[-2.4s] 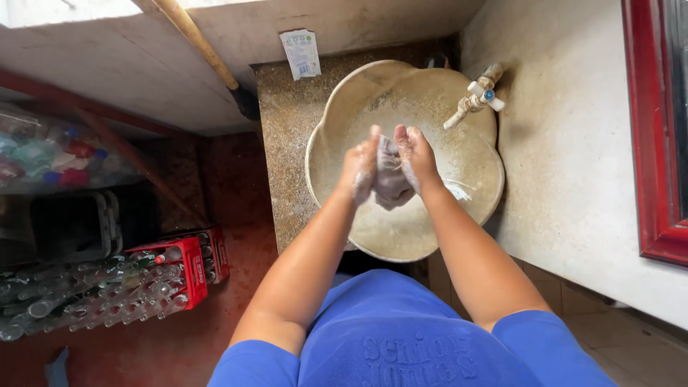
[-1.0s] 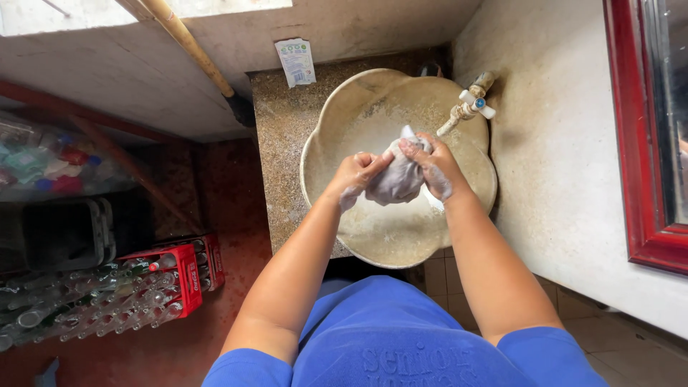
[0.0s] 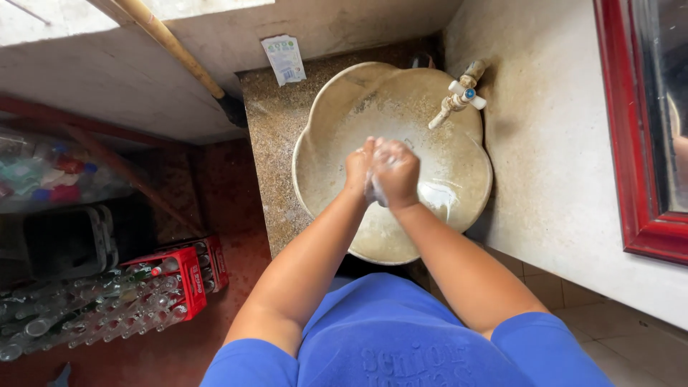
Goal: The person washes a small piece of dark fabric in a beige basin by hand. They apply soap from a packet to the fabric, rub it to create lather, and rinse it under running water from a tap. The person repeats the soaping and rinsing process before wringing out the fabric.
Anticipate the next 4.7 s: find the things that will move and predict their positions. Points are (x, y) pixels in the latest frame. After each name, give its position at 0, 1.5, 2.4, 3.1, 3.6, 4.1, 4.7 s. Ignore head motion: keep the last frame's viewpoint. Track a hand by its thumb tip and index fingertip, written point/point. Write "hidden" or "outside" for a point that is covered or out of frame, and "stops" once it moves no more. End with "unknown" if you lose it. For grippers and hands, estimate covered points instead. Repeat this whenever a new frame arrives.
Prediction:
small black and white fabric: (378, 172) (376, 162) (363, 146) (387, 162) (406, 142) (418, 139) (417, 141)
left hand: (375, 139)/(383, 164) (348, 144)/(363, 153) (345, 144)/(368, 135) (381, 141)/(392, 157) (376, 108)/(394, 132) (413, 111)/(419, 130) (419, 124)/(402, 136)
right hand: (379, 143)/(381, 155) (395, 152)/(397, 125) (350, 137)/(368, 148) (383, 126)/(386, 144) (447, 104)/(460, 88) (450, 88)/(454, 89) (446, 141)/(458, 130)

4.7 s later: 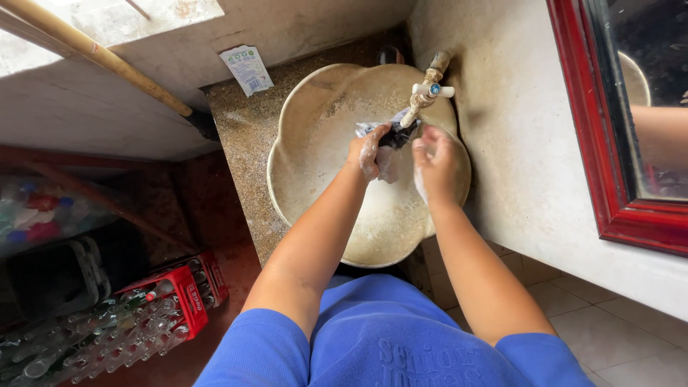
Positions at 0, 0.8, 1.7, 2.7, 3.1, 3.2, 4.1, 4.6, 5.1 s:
small black and white fabric: (390, 138) (380, 137) (356, 150) (402, 133) (386, 112) (373, 117) (419, 132) (390, 137) (388, 151)
left hand: (389, 120)/(376, 134) (378, 109)/(380, 124) (346, 124)/(342, 137) (409, 103)/(403, 117) (374, 84)/(385, 110) (365, 94)/(376, 114) (422, 105)/(414, 105) (387, 105)/(389, 107) (388, 112)/(394, 128)
right hand: (418, 135)/(428, 123) (379, 105)/(388, 119) (409, 128)/(403, 123) (424, 126)/(428, 114) (380, 109)/(391, 100) (370, 105)/(382, 105) (410, 128)/(432, 110) (384, 119)/(389, 105) (392, 112)/(389, 122)

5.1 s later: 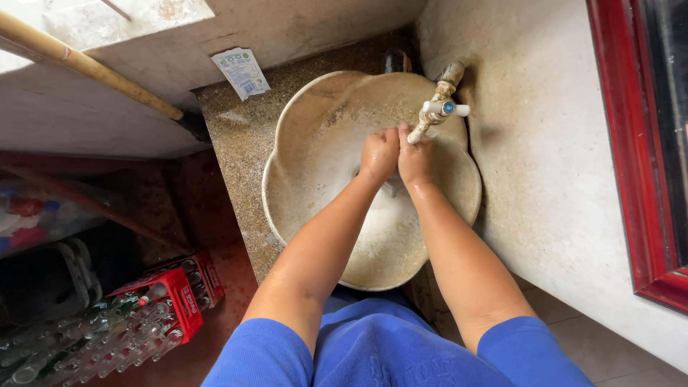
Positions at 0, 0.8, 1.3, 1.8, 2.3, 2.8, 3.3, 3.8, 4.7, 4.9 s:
small black and white fabric: (394, 167) (396, 154) (390, 151) (399, 158) (395, 159) (400, 148) (398, 145) (392, 152) (388, 145) (388, 146)
left hand: (396, 127)/(401, 142) (389, 141)/(384, 140) (385, 127)/(382, 136) (400, 129)/(399, 144) (391, 136)/(388, 136) (381, 122)/(377, 134) (399, 128)/(399, 135) (390, 120)/(391, 128) (379, 123)/(378, 120) (388, 117)/(391, 122)
right hand: (400, 127)/(397, 136) (426, 147)/(430, 131) (391, 152)/(405, 133) (407, 126)/(412, 122) (410, 160)/(421, 131) (406, 148)/(421, 125) (396, 124)/(405, 129) (408, 142)/(405, 131) (396, 136)/(419, 109) (388, 127)/(403, 117)

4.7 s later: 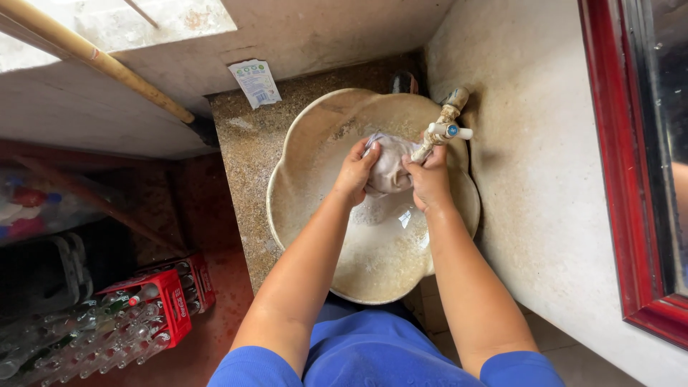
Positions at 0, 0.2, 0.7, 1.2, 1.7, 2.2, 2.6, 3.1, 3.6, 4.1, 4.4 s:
small black and white fabric: (389, 164) (390, 166) (406, 180) (404, 173) (392, 162) (401, 165) (417, 177) (405, 165) (397, 172) (412, 176) (406, 175)
left hand: (382, 143)/(382, 139) (391, 138)/(394, 143) (421, 147)/(417, 158) (396, 149)/(395, 152) (390, 150)/(381, 146) (397, 143)/(398, 161) (414, 138)/(405, 140) (393, 143)/(395, 145) (397, 144)/(400, 163) (409, 155)/(398, 163) (403, 143)/(400, 155)
right hand: (397, 156)/(422, 133) (391, 147)/(406, 139) (420, 157)/(421, 156) (415, 173)/(419, 153) (395, 153)/(401, 140) (413, 148)/(409, 150) (418, 165)/(425, 160) (404, 168)/(420, 147) (406, 151)/(413, 150) (413, 162)/(419, 161) (419, 191)/(425, 166)

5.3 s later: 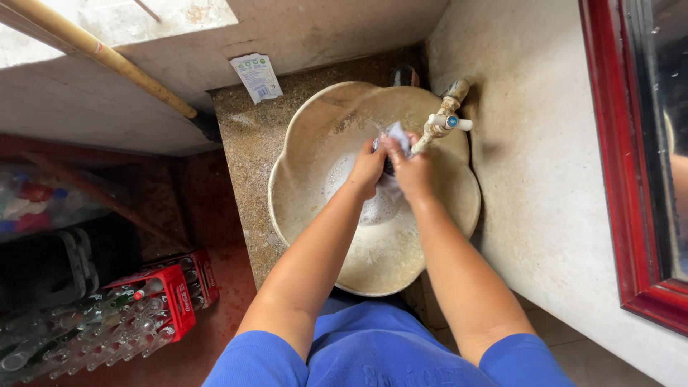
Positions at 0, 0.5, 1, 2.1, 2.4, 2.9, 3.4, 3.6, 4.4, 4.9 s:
small black and white fabric: (391, 156) (398, 169) (397, 157) (395, 154) (395, 161) (413, 171) (422, 160) (427, 162) (390, 145) (409, 162)
left hand: (387, 133)/(385, 139) (402, 138)/(398, 151) (382, 150)/(372, 146) (381, 133)/(399, 149) (380, 135)/(392, 153) (402, 129)/(415, 130) (421, 119)/(428, 140) (420, 124)/(425, 139) (382, 134)/(376, 122) (404, 128)/(398, 128)
right hand: (386, 142)/(396, 137) (405, 142)/(403, 146) (416, 163)/(425, 147) (395, 139)/(405, 143) (404, 135)/(398, 149) (441, 143)/(428, 141) (431, 148)/(437, 133) (441, 147)/(438, 133) (389, 129)/(391, 115) (423, 138)/(412, 141)

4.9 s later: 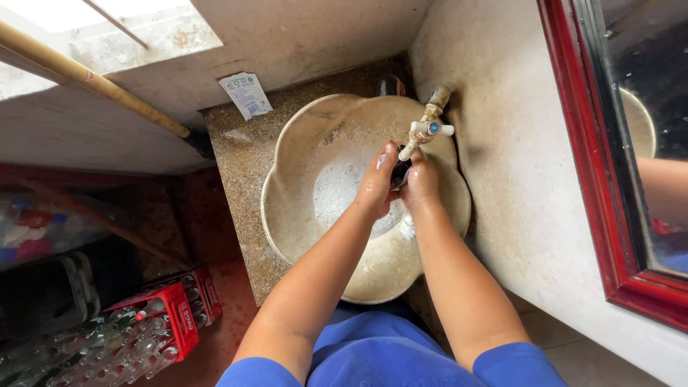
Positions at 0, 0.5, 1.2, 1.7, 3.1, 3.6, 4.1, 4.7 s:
small black and white fabric: (400, 171) (411, 168) (385, 167) (378, 164) (394, 170) (393, 173) (408, 170) (391, 160)
left hand: (391, 138)/(387, 139) (402, 134)/(406, 150) (372, 140)/(362, 145) (381, 169)/(371, 162) (391, 148)/(385, 150) (385, 139)/(389, 159) (403, 130)/(396, 142) (389, 153)/(388, 149)
right hand: (412, 146)/(402, 150) (406, 161)/(417, 147) (383, 152)/(381, 136) (388, 154)/(382, 153) (399, 152)/(409, 149) (398, 159)/(397, 163) (406, 166)/(423, 161) (385, 150)/(391, 149)

